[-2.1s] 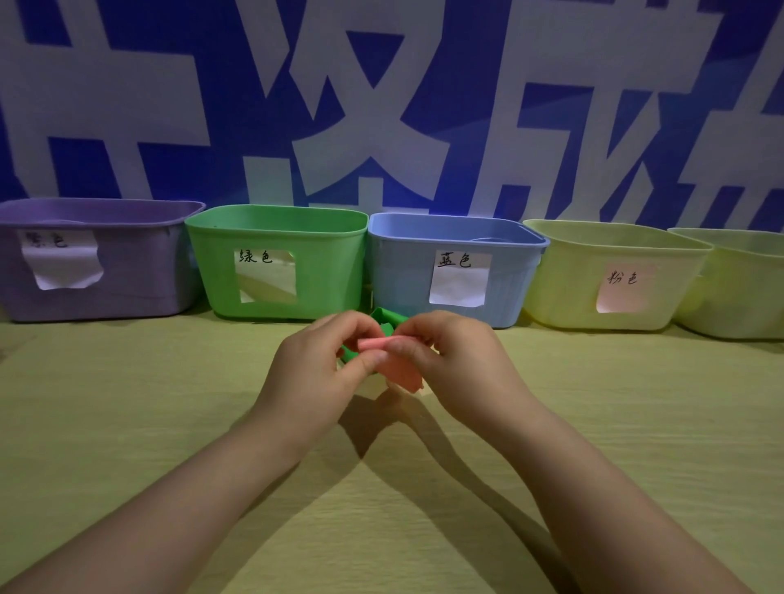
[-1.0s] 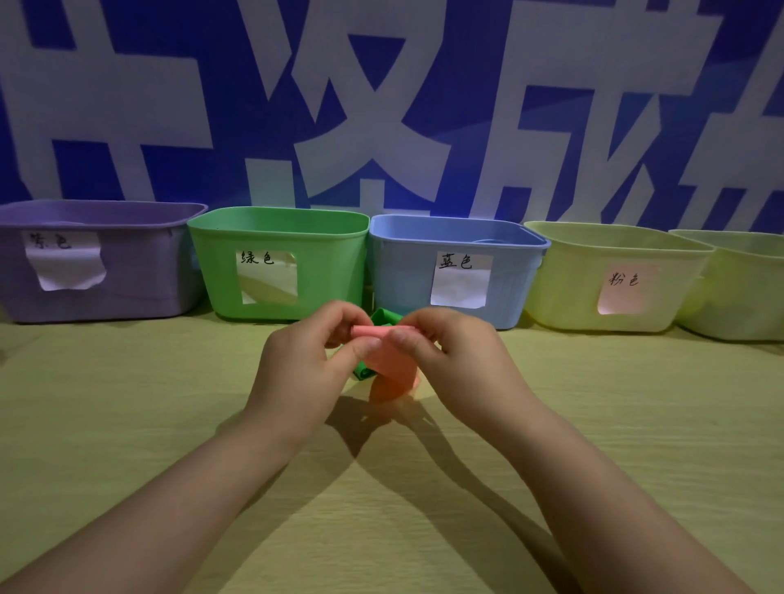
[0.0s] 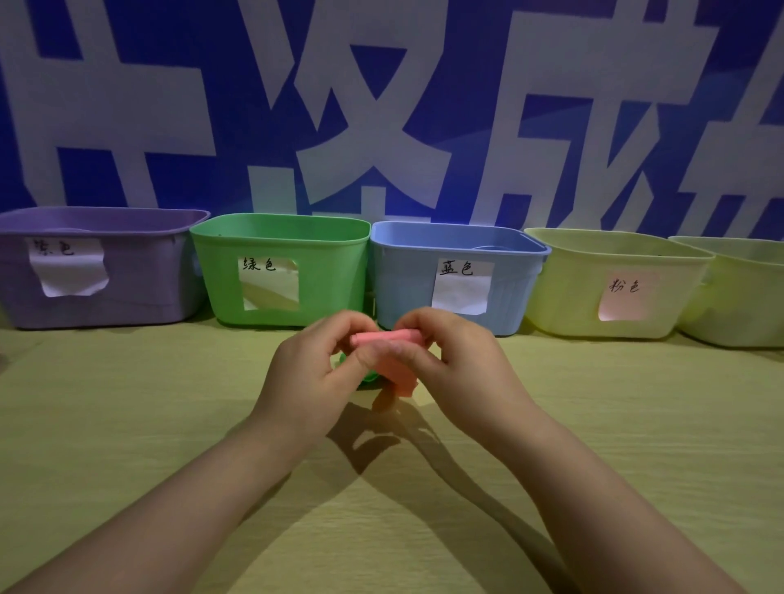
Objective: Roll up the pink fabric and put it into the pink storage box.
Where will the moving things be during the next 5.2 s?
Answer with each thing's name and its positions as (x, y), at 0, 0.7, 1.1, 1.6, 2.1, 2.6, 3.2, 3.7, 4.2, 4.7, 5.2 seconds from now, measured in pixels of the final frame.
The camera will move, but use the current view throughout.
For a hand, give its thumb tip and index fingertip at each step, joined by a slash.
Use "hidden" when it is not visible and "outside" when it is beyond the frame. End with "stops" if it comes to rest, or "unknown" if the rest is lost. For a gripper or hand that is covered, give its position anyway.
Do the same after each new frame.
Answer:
pink fabric strip: (393, 358) (393, 366) (391, 367) (392, 373) (401, 378) (392, 360) (384, 358) (382, 345) (383, 341) (406, 313) (627, 236)
left hand: (394, 340)/(388, 339) (398, 341)/(390, 335) (387, 328)/(377, 329) (381, 332)/(386, 336) (397, 356)/(393, 342) (395, 344)/(379, 328) (395, 335)/(378, 326) (383, 328)/(376, 344) (392, 350)/(390, 342) (417, 322)/(412, 303) (610, 240)/(610, 226)
right hand: (381, 336)/(389, 339) (383, 335)/(384, 334) (378, 339)/(380, 315) (379, 332)/(384, 312) (385, 324)/(391, 341) (389, 323)/(394, 326) (379, 338)/(384, 336) (381, 334)/(382, 325) (397, 308)/(390, 341) (405, 312)/(410, 302) (607, 228)/(612, 230)

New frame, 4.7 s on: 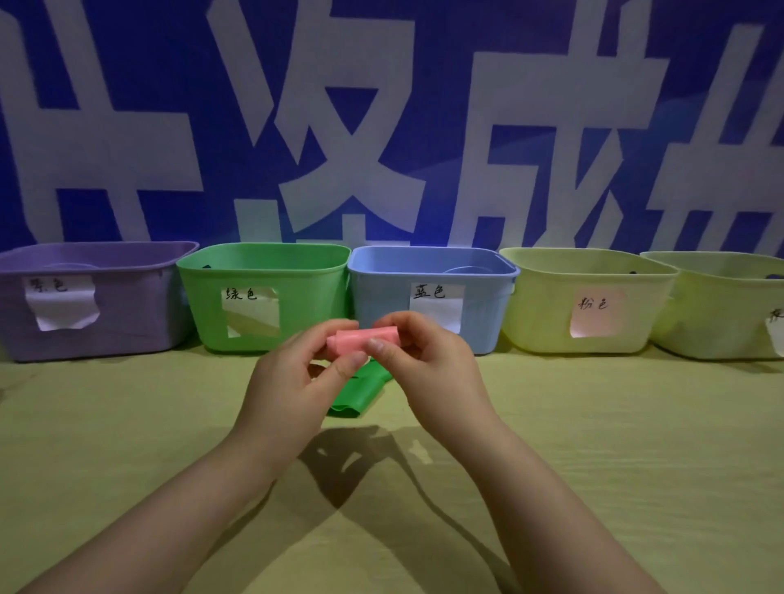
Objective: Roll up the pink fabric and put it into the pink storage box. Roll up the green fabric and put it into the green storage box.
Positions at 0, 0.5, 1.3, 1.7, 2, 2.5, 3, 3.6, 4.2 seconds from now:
pink fabric strip: (364, 340) (575, 261) hidden hidden hidden hidden hidden hidden hidden
green fabric strip: (359, 389) (359, 389) (359, 389) (359, 389) (359, 389) (359, 389) (335, 386) (339, 367) (339, 408)
left hand: (373, 348)/(368, 331) (560, 265)/(560, 252) (561, 250)/(570, 237) (515, 279)/(521, 278) (399, 303)/(408, 301) (317, 338)/(327, 339) (315, 351)/(321, 329) (354, 363)/(342, 325) (346, 365)/(355, 347)
right hand: (364, 339)/(369, 330) (555, 254)/(561, 256) (609, 249)/(595, 245) (526, 297)/(509, 293) (444, 321)/(427, 317) (361, 354)/(347, 347) (339, 379)/(340, 361) (358, 385)/(349, 377) (349, 362)/(346, 356)

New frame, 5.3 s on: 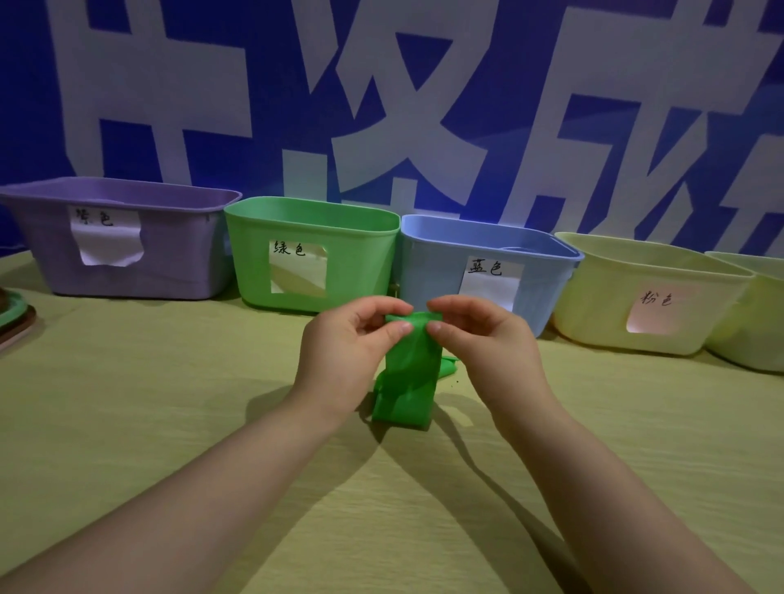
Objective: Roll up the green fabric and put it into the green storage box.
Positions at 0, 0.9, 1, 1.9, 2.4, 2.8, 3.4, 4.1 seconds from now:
left hand: (411, 322)/(415, 306) (408, 319)/(415, 315) (408, 321)/(415, 322) (420, 335)/(434, 321) (412, 328)/(423, 312) (410, 320)/(416, 325) (419, 329)/(421, 328) (420, 331)/(423, 327)
right hand: (423, 320)/(427, 301) (417, 318)/(415, 320) (418, 317)/(416, 318) (423, 320)/(420, 337) (407, 326)/(418, 335) (405, 323)/(406, 328) (421, 316)/(420, 330) (424, 314)/(419, 338)

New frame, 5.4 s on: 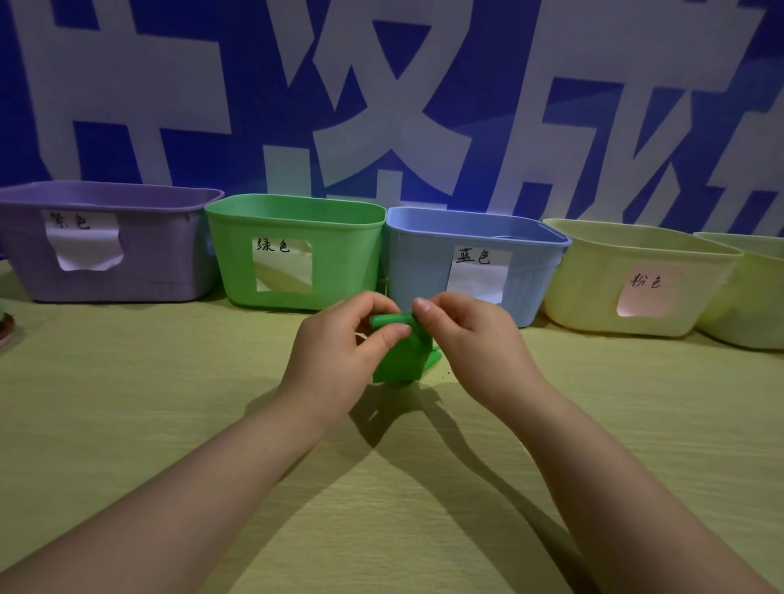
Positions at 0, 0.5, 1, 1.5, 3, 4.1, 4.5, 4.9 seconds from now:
left hand: (408, 323)/(407, 319) (404, 315)/(400, 324) (399, 310)/(401, 319) (404, 318)/(408, 314) (399, 314)/(393, 297) stops
right hand: (412, 294)/(414, 328) (407, 301)/(410, 318) (401, 304)/(399, 309) (412, 295)/(412, 321) (413, 297)/(412, 304) (404, 301)/(408, 334) (403, 306)/(400, 306) (419, 289)/(416, 324)

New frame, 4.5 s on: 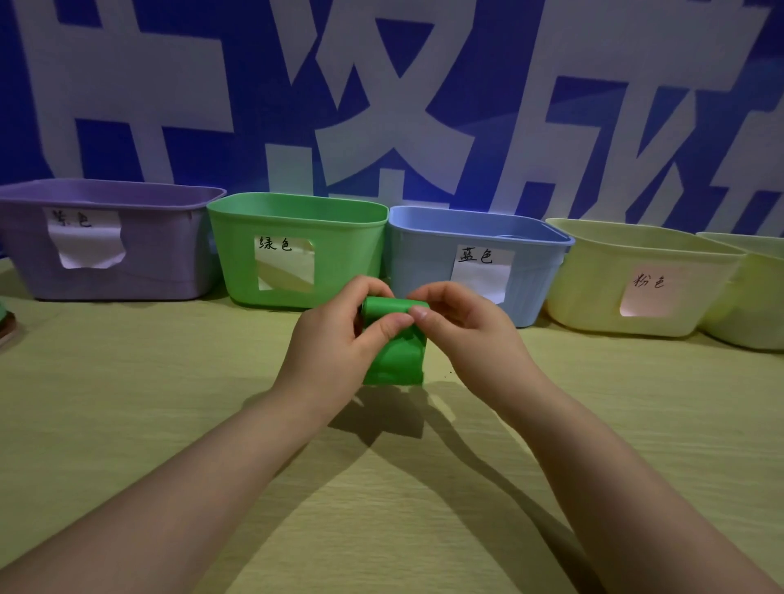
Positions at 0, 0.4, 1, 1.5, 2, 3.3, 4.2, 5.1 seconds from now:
green fabric strip: (396, 340) (409, 338) (393, 305) (404, 311) (397, 300) (311, 231) hidden hidden
left hand: (413, 312)/(400, 304) (414, 321)/(402, 299) (399, 305)/(392, 306) (415, 301)/(406, 312) (399, 305)/(390, 304) (306, 231)/(291, 208) (319, 199)/(308, 179) outside
right hand: (406, 305)/(403, 305) (423, 288)/(419, 323) (401, 309)/(404, 296) (404, 302)/(409, 292) (403, 302)/(404, 280) (314, 236)/(320, 233) (346, 190)/(339, 193) outside

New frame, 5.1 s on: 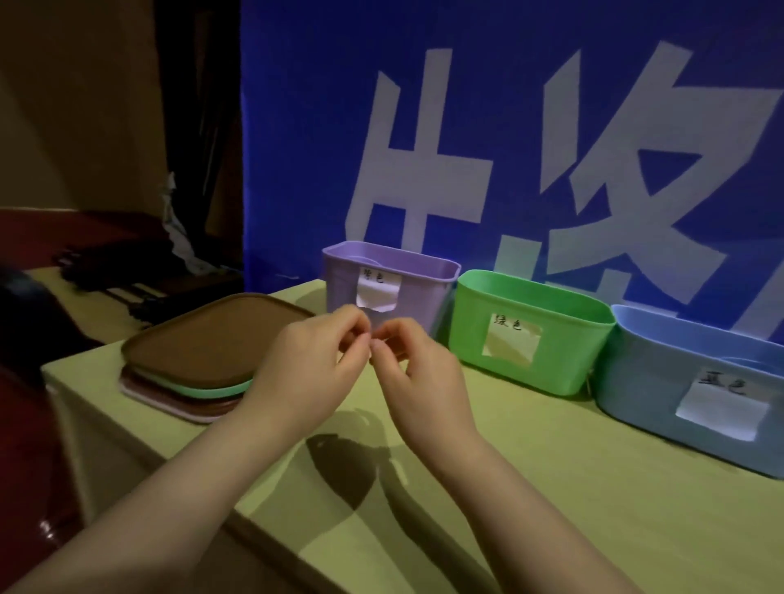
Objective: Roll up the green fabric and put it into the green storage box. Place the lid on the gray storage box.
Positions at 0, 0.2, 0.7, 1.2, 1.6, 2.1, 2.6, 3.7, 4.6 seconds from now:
brown plastic lid: (220, 339) (220, 339) (267, 342) (269, 343) (296, 335) (458, 333) (721, 405) outside outside
left hand: (373, 334)/(375, 340) (275, 368)/(279, 365) (175, 388)/(183, 369) (170, 373)/(153, 308) (211, 335)/(212, 275) (464, 352)/(479, 356) outside outside outside
right hand: (367, 336)/(360, 339) (273, 362)/(269, 361) (179, 369)/(180, 368) (199, 352)/(202, 355) (299, 339)/(289, 347) (560, 397)/(540, 382) outside unknown

